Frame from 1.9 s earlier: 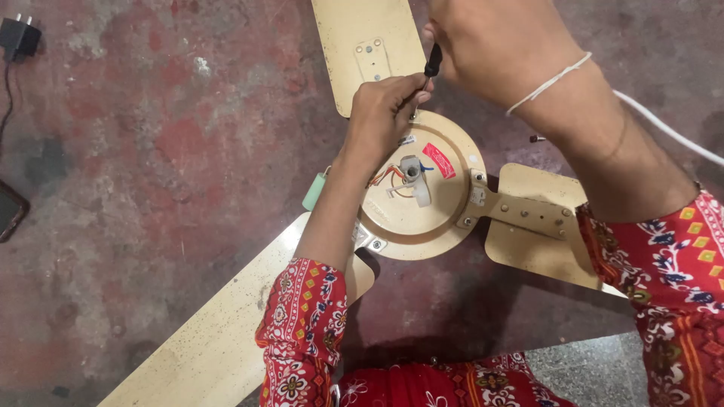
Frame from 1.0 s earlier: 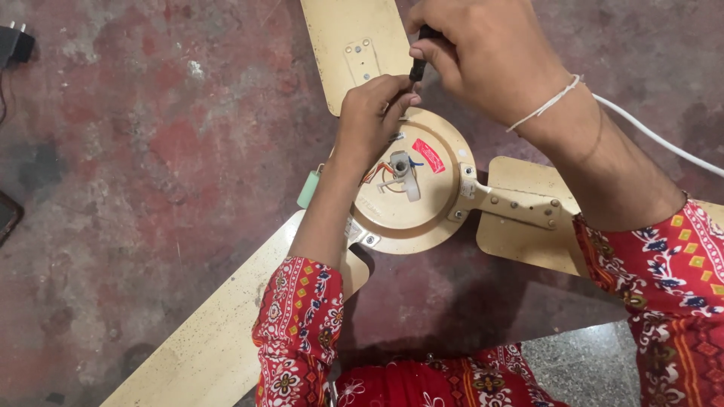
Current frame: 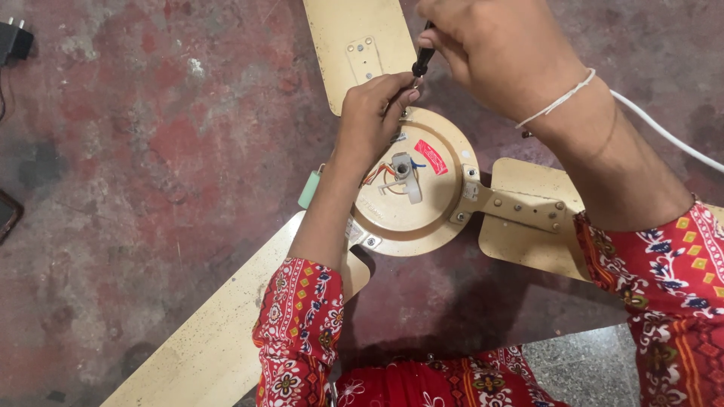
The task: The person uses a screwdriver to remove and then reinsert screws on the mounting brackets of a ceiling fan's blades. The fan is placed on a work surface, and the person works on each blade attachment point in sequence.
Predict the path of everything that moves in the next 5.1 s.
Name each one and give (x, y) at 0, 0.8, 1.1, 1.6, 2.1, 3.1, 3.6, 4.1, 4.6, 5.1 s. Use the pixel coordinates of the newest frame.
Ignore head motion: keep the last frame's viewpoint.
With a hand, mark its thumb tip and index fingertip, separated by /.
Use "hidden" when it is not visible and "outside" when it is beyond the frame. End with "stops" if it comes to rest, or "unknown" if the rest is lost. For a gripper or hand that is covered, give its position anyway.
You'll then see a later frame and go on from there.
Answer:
black-handled screwdriver: (422, 62) (425, 59) (423, 60) (422, 63) (428, 67) (385, 82) (381, 89) (286, 81) (292, 79) (294, 78)
left hand: (418, 91)/(414, 75) (418, 98)/(409, 81) (416, 98)/(406, 88) (416, 95)/(408, 87) (419, 97)/(413, 84) (381, 107)/(376, 96) (381, 107)/(376, 98) (325, 86)/(325, 81) (329, 85)/(331, 85) (331, 85)/(333, 85)
right hand: (431, 38)/(439, 30) (448, 35)/(436, 16) (445, 34)/(441, 24) (436, 38)/(438, 30) (434, 44)/(444, 31) (387, 69)/(379, 49) (368, 76)/(419, 60) (402, 124)/(379, 124) (403, 118)/(374, 119) (392, 125)/(381, 127)

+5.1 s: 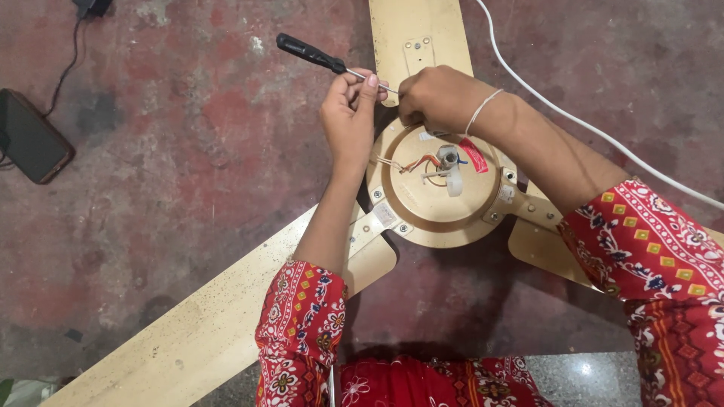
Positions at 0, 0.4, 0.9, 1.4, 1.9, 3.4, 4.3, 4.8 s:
black-handled screwdriver: (337, 66) (336, 66) (331, 66) (329, 68) (329, 69) (330, 74) (518, 178) (516, 170)
small metal screw: hidden hidden hidden hidden hidden (543, 120) (564, 117) (564, 117)
left hand: (371, 76)/(372, 77) (370, 76)/(372, 76) (366, 74)/(368, 72) (365, 76)/(367, 73) (364, 77)/(366, 75) (364, 84)/(363, 79) (501, 187)/(492, 180) (496, 186)/(497, 177)
right hand: (423, 123)/(411, 123) (422, 120)/(407, 115) (420, 122)/(409, 122) (412, 121)/(413, 111) (417, 123)/(404, 116) (557, 126)/(552, 121) (520, 204)/(525, 161) (504, 179)/(499, 167)

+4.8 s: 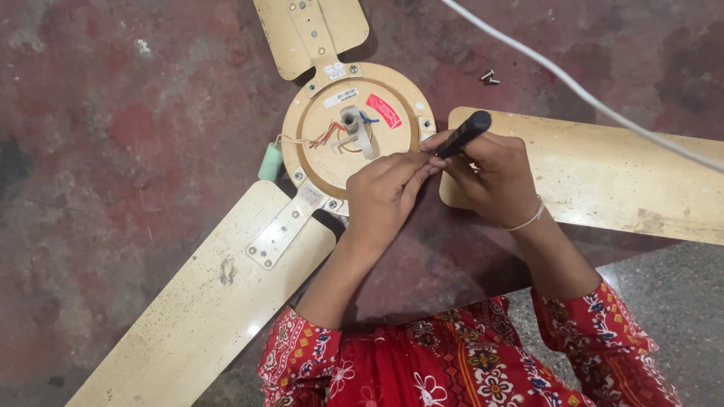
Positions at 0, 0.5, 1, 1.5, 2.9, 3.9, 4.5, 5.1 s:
black-handled screwdriver: (450, 145) (458, 142) (463, 139) (469, 139) (459, 170) (465, 156) (470, 165) (467, 166)
left hand: (433, 166)/(431, 157) (423, 163)/(422, 154) (460, 149)/(476, 101) (473, 165)/(484, 129) (458, 182)/(469, 157) (468, 178)/(482, 141) (493, 181)/(469, 155) (480, 190)/(484, 152)
right hand: (441, 155)/(432, 144) (449, 150)/(436, 141) (445, 161)/(443, 158) (447, 169)/(444, 157) (444, 180)/(445, 165) (453, 179)/(449, 166) (443, 177)/(445, 161) (442, 182)/(444, 167)

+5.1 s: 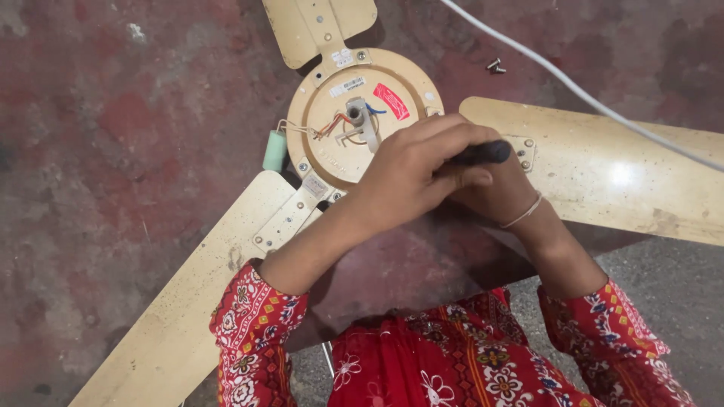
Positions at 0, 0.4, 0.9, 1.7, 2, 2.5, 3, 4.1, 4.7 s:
black-handled screwdriver: (469, 155) (465, 138) (475, 142) (469, 142) (469, 143) (477, 152) (463, 133) hidden (473, 130)
left hand: (484, 180)/(490, 140) (453, 149)/(485, 117) (470, 155)/(491, 125) (461, 153)/(485, 122) (468, 155)/(482, 126) (489, 167)/(476, 141) (462, 152)/(484, 115) (465, 143)/(513, 81) (465, 136)/(501, 102)

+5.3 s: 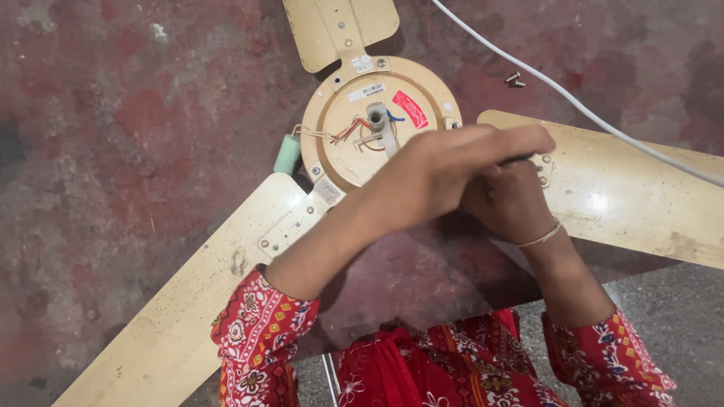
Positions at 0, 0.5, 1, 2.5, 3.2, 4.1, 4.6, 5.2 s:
black-handled screwdriver: (507, 159) (494, 159) (510, 164) (497, 146) (495, 154) (495, 170) (510, 165) (492, 153)
left hand: (493, 169)/(540, 145) (481, 160)/(531, 138) (491, 171)/(543, 139) (473, 161)/(507, 123) (493, 180)/(510, 132) (487, 180)/(527, 153) (504, 185)/(529, 144) (483, 163)/(523, 131)
right hand: (468, 180)/(464, 170) (467, 181)/(461, 172) (456, 185)/(461, 162) (469, 182)/(467, 176) (461, 182)/(460, 156) (460, 185)/(461, 165) (457, 185)/(461, 166) (461, 178)/(457, 161)

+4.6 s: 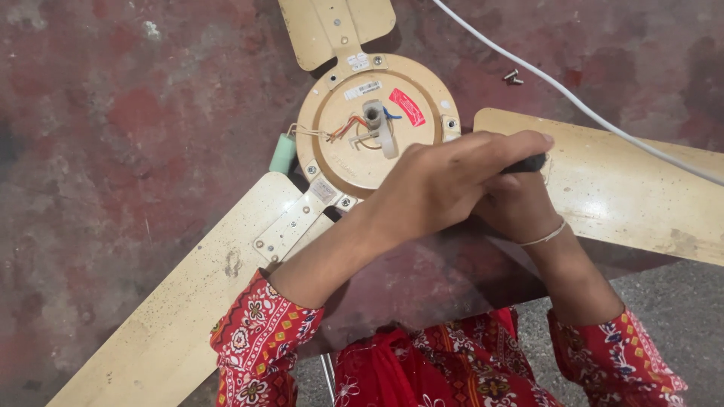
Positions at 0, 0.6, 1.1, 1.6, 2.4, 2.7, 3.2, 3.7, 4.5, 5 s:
black-handled screwdriver: (515, 165) (498, 152) (510, 154) (499, 154) (467, 129) (464, 145) (343, 157) (342, 155) (367, 160) (354, 155)
left hand: (510, 185)/(537, 144) (489, 163)/(531, 131) (504, 169)/(539, 127) (491, 167)/(530, 132) (490, 149)/(492, 83) (470, 163)/(489, 101) (353, 165)/(335, 124) (341, 161)/(326, 117) (360, 169)/(361, 135) (370, 163)/(341, 133)
right hand: (460, 184)/(465, 165) (464, 177)/(460, 160) (460, 173)/(459, 155) (464, 181)/(461, 160) (458, 171)/(451, 163) (444, 170)/(442, 167) (358, 179)/(367, 172) (351, 182)/(352, 171) (365, 192)/(366, 182) (365, 186)/(361, 178)

